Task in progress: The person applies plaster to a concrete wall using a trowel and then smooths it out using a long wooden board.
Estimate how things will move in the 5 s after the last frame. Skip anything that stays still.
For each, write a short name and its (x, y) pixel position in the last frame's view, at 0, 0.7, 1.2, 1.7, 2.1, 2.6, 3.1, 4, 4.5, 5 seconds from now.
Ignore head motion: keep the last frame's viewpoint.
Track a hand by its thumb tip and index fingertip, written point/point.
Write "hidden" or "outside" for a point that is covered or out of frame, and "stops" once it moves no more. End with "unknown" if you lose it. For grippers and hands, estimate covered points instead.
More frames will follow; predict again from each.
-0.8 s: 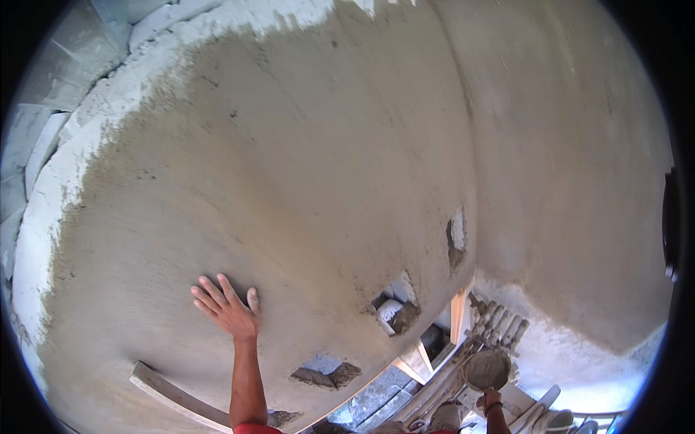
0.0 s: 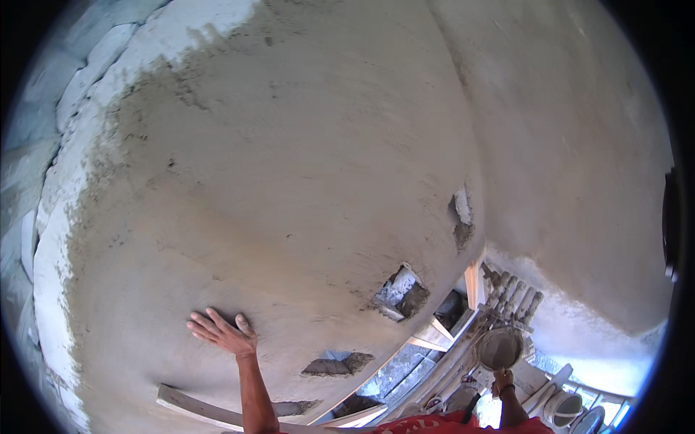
long wooden board: (223, 417) (223, 417) (223, 417) (223, 417) (223, 417) (217, 423) (203, 431) (329, 371) (339, 336) (345, 333)
wooden-handled trowel: (501, 372) (517, 388) (511, 369) (492, 336) stops
left hand: (238, 316)/(207, 309) (232, 319)/(202, 310) (237, 314)/(205, 306) (236, 341)/(202, 327) (201, 433)/outside (235, 419)/(214, 421) (234, 433)/(225, 429) (224, 417)/(229, 410) (232, 401)/(238, 397) (208, 417)/(207, 415)
right hand: (495, 372)/(497, 373) (509, 395)/(508, 408) (512, 373)/(515, 369) (502, 369)/(502, 375) (503, 352)/(502, 357) (495, 346)/(496, 347) (453, 367)/(451, 374) (427, 303)/(421, 305) (411, 276)/(406, 279) (425, 268)/(414, 271)

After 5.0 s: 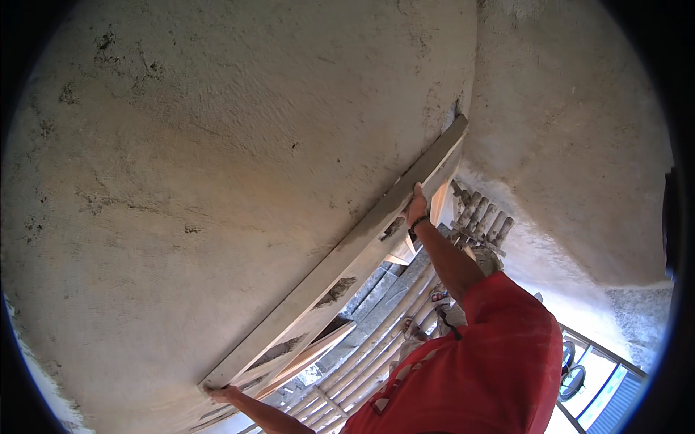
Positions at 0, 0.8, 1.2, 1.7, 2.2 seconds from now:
long wooden board: (339, 260) (331, 235) (316, 212) (286, 204) (241, 187)
left hand: (206, 386)/(203, 383) (208, 384)/(196, 385) (192, 388)/(191, 379) (187, 387)/(178, 387) (152, 397)/(155, 392)
right hand: (417, 183)/(403, 185) (430, 124)/(414, 126) (425, 74)/(408, 81) (401, 53)/(384, 63) (342, 27)/(324, 47)

